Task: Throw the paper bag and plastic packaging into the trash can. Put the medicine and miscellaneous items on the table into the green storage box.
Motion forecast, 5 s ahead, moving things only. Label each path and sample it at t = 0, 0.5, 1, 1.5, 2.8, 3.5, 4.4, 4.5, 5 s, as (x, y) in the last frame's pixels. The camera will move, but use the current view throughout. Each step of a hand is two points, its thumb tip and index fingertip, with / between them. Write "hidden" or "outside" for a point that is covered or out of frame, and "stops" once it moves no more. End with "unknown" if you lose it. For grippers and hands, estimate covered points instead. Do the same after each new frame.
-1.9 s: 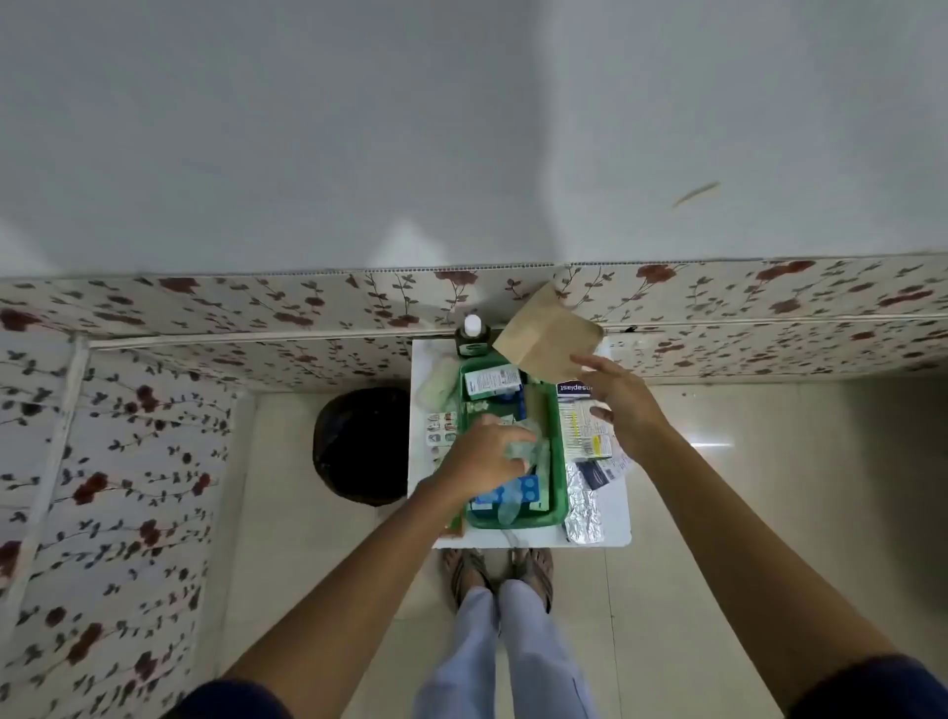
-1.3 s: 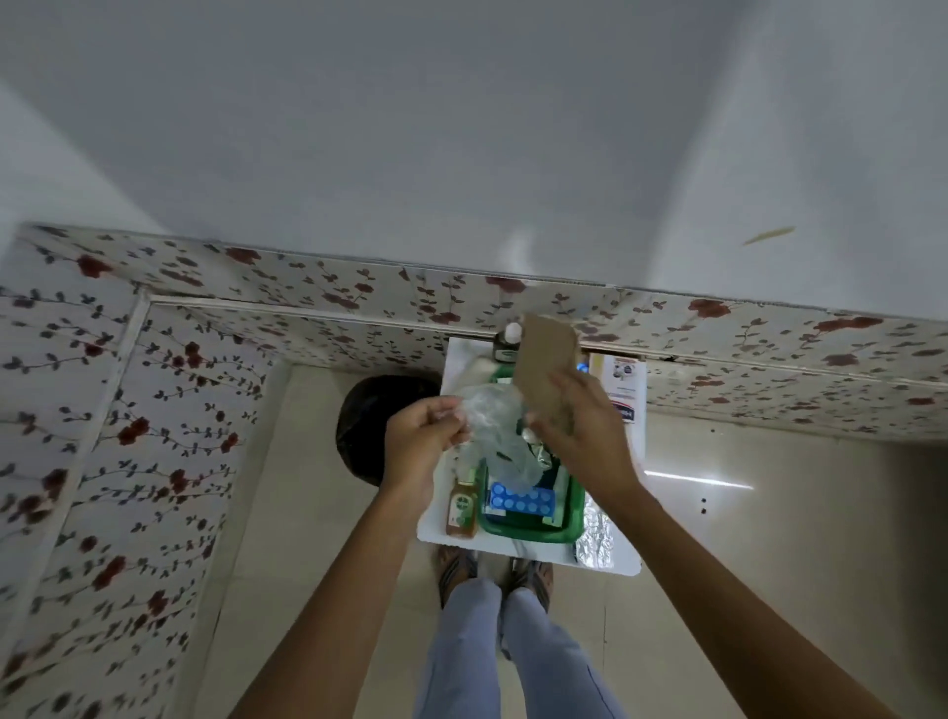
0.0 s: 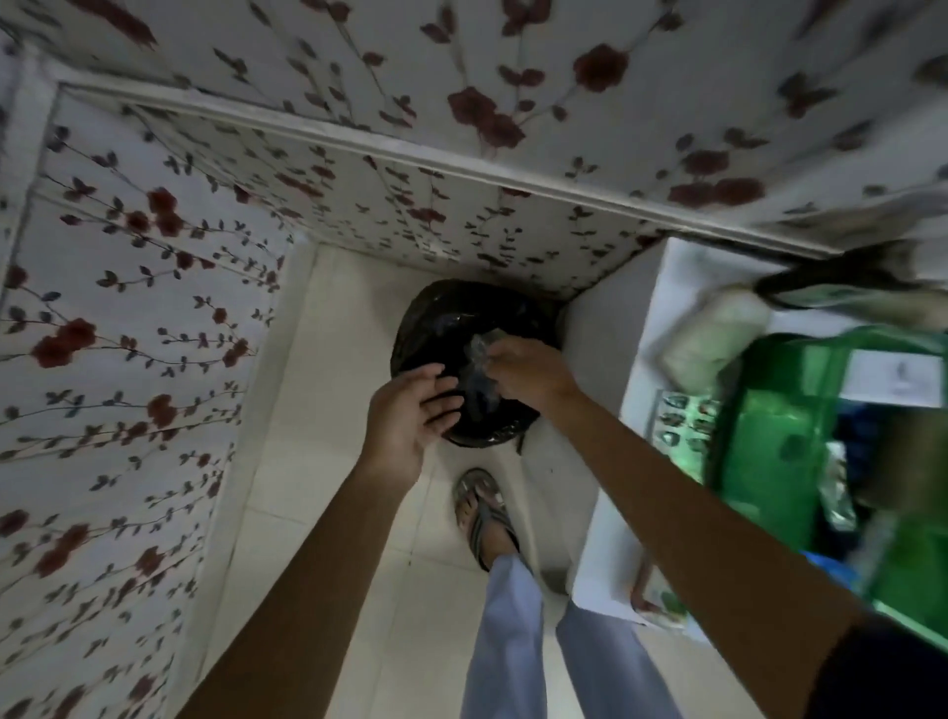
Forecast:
small amber bottle: (661, 593) (661, 593) (669, 578) (685, 596) (921, 625) outside outside stops
crinkled silver foil strip: hidden hidden (885, 628) (880, 642) (793, 583) stops
large Dettol bottle: (837, 277) (837, 277) (837, 277) (837, 277) (837, 277) (837, 277) (899, 518) (858, 501) (893, 522)
white gauze roll: (713, 338) (713, 338) (713, 338) (713, 338) (713, 338) (713, 338) (701, 326) (703, 329) outside
left hand: (434, 376)/(445, 367) (708, 525)/(732, 516) (690, 590)/(651, 565) (725, 616)/(685, 558) (908, 638)/(920, 571) outside (713, 340)/(661, 302) (718, 343)/(679, 327) outside
right hand: (488, 360)/(486, 359) outside (924, 666)/outside (936, 684)/outside outside outside (917, 481)/outside (880, 466)/(921, 399) outside

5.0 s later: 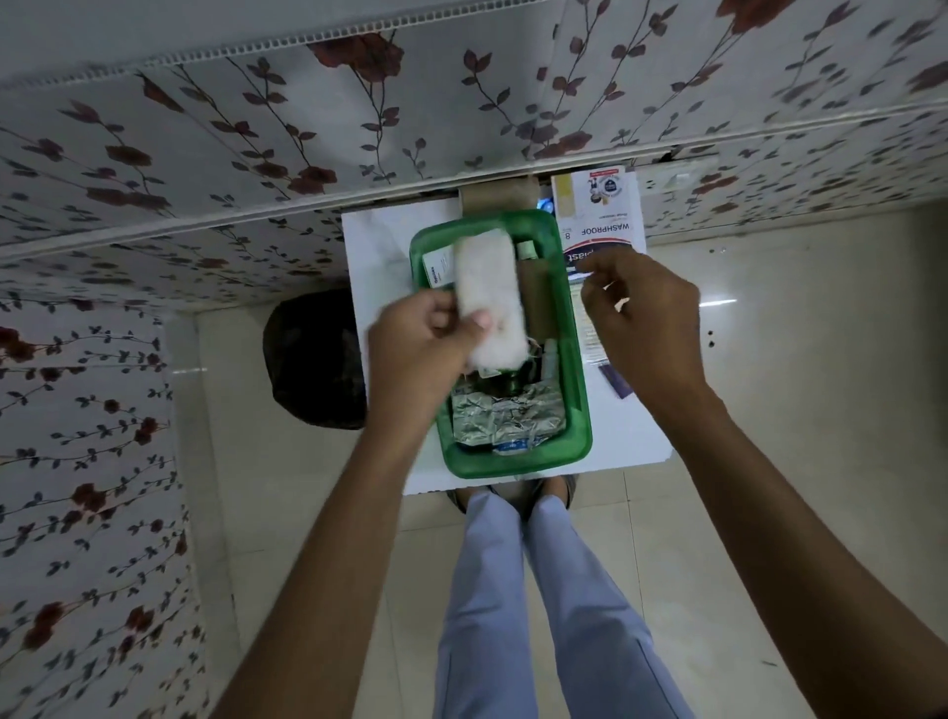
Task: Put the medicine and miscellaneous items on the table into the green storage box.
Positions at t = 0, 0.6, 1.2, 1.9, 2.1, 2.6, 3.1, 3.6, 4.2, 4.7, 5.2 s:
white gauze roll: (490, 299) (539, 318) stops
gold blister pack: (407, 396) (407, 396) (407, 396) (407, 396) (407, 396) (404, 393) (376, 385) (341, 367) (335, 357) (343, 368) (357, 365)
cotton swab packet: (588, 326) (588, 326) (588, 326) (588, 326) (588, 326) (607, 313) (540, 320) (525, 305) (547, 325) (484, 381) (506, 418)
navy and white sachet: (616, 379) (616, 379) (616, 379) (616, 379) (616, 379) (628, 389) (562, 420) (514, 390) (495, 332) stops
left hand: (481, 313)/(477, 306) (545, 324)/(514, 355) (383, 349)/(363, 331) (479, 364)/(491, 315) (452, 338)/(472, 299) (418, 399)/(383, 383) (387, 382)/(386, 381) (353, 363)/(347, 355) (345, 356)/(339, 338) (354, 372)/(346, 354) (361, 372)/(367, 355)
right hand: (597, 279)/(581, 267) (662, 287)/(651, 272) (591, 332)/(648, 297) (603, 294)/(614, 255) (614, 315)/(655, 284) (588, 337)/(619, 326) (534, 350)/(565, 310) (531, 316)/(534, 305) (579, 321)/(585, 290) (507, 338)/(477, 328) (549, 385)/(537, 386)

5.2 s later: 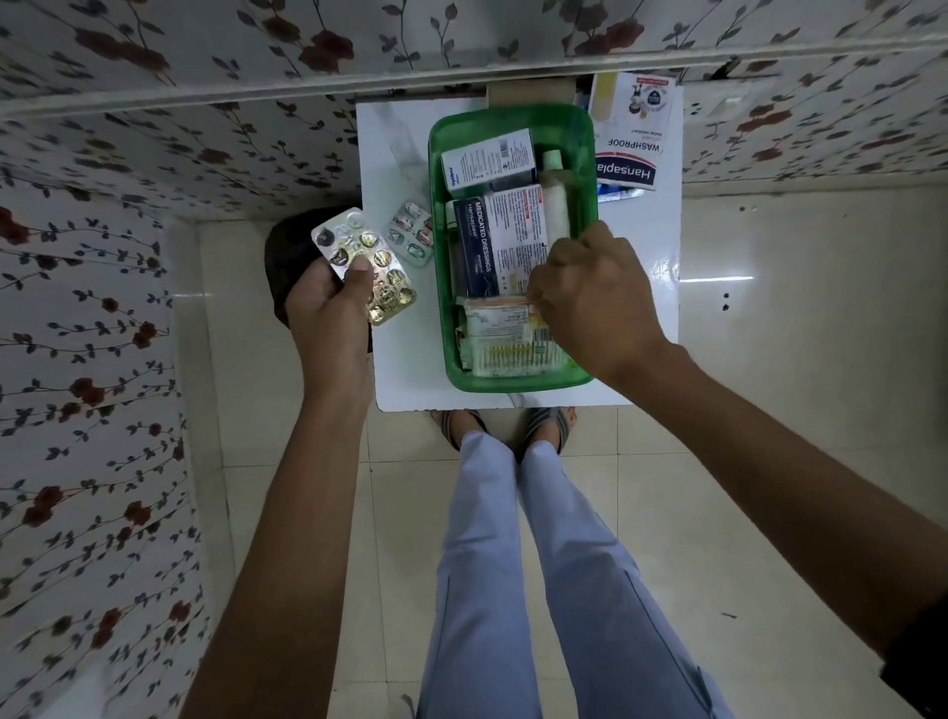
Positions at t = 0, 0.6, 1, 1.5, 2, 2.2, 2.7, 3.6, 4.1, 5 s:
gold blister pack: (363, 265) (486, 213) (475, 211) stops
cotton swab packet: (512, 336) (530, 300) stops
Hansaplast packet: (628, 130) (628, 130) (631, 113) (698, 97) (524, 213) (516, 221) (537, 222) stops
small blister pack of red pills: (410, 233) (414, 224) (417, 219) (412, 211) (394, 227) (400, 237) (505, 219) hidden hidden hidden
blue blister pack: (615, 191) (615, 191) (615, 191) (615, 191) (615, 191) (615, 191) (615, 191) (613, 128) (678, 150) (508, 340)
silver blister pack: hidden hidden hidden hidden hidden hidden hidden hidden (659, 93) (460, 204)
left hand: (367, 266)/(374, 246) (478, 206)/(460, 196) (382, 207)/(387, 178) (405, 223)/(394, 196) (400, 237)/(372, 210) (408, 243)/(385, 231) (470, 198)/(484, 192) (532, 166)/(529, 184) (572, 155)/(583, 161) (438, 217)/(435, 209)
right hand: (561, 306)/(549, 305) (628, 183)/(621, 161) (586, 148)/(652, 132) (717, 102)/(722, 97) (554, 248)/(554, 192) (557, 259)/(551, 222) (583, 181)/(560, 165) (578, 179)/(633, 160) (652, 198)/(658, 166) (580, 239)/(572, 225)

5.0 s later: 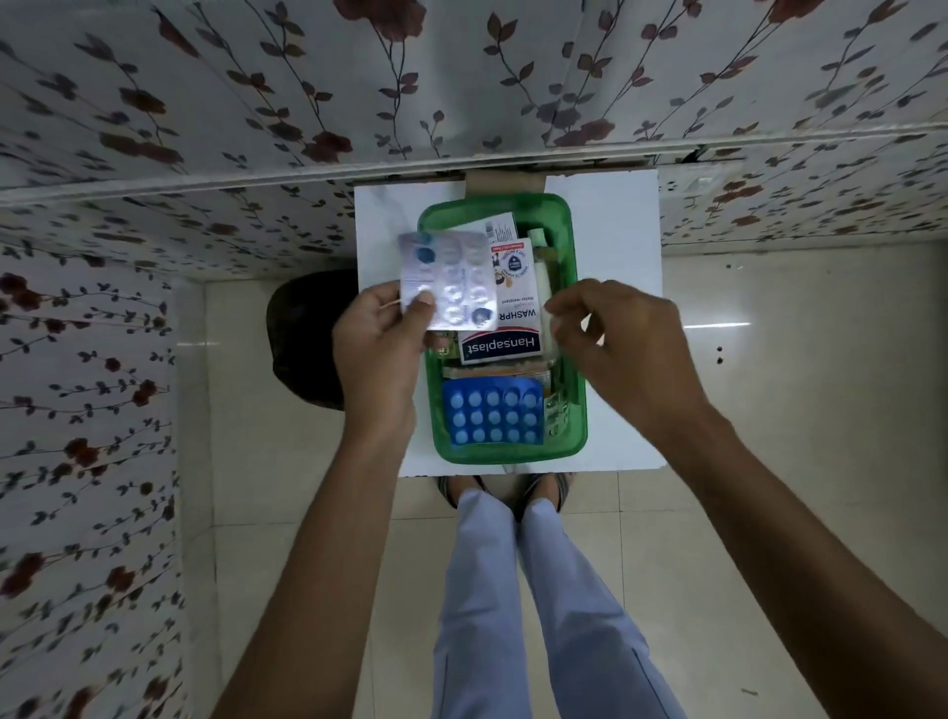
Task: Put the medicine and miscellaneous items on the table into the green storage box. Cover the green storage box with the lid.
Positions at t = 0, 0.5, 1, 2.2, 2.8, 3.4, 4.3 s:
silver blister pack: (447, 280) (482, 299) (482, 299) (482, 299) (482, 299) (482, 299) hidden
tan bandage roll: (505, 182) (505, 182) (517, 175) (480, 220) (478, 224) (478, 224) hidden
green storage box: (502, 328) (502, 328) (502, 328) (502, 328) (506, 331) (434, 348) (514, 340)
green lid with yellow label: hidden hidden hidden hidden hidden (541, 295) (527, 319)
left hand: (425, 296)/(422, 289) (388, 227)/(395, 218) (501, 165)/(507, 172) (430, 276)/(431, 255) (426, 315)/(438, 285) (355, 352)/(365, 313) (487, 292)/(466, 274)
right hand: (560, 317)/(552, 303) (568, 211)/(576, 196) (575, 229)/(564, 225) (514, 229)/(506, 215) (581, 221)/(547, 184) (581, 305)/(575, 294) (519, 347)/(575, 242)

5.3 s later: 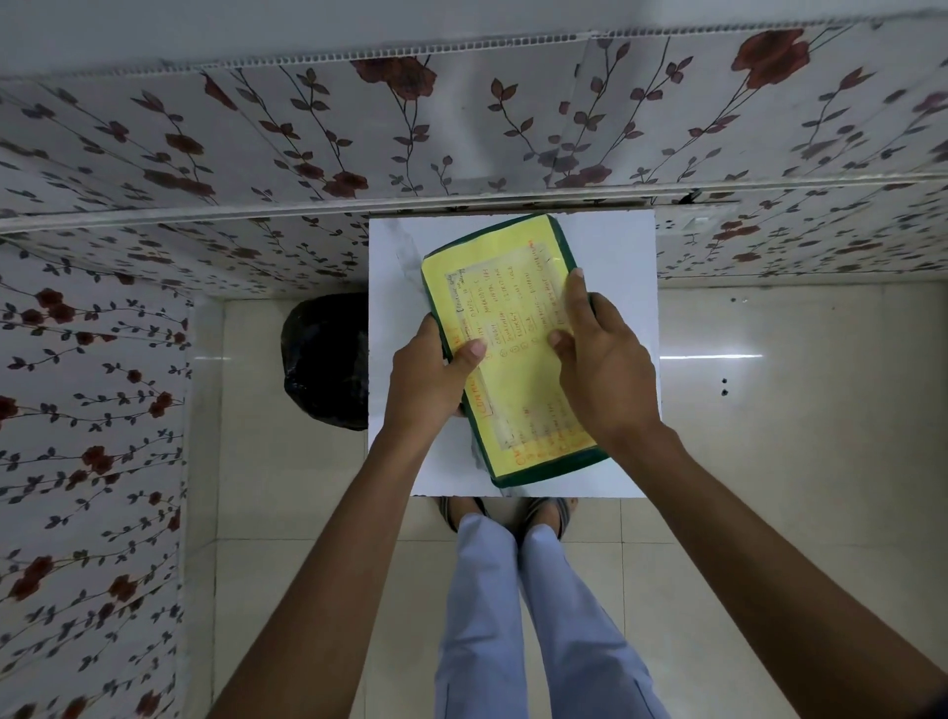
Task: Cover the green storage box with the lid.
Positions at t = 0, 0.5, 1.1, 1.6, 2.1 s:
left hand: (483, 340)/(470, 329) (487, 270)/(461, 276) (486, 309)/(458, 288) (489, 386)/(453, 360) (488, 429)/(450, 400)
right hand: (558, 326)/(583, 263) (582, 232)/(617, 215) (553, 284)/(577, 265) (560, 413)/(572, 367) (555, 448)/(576, 391)

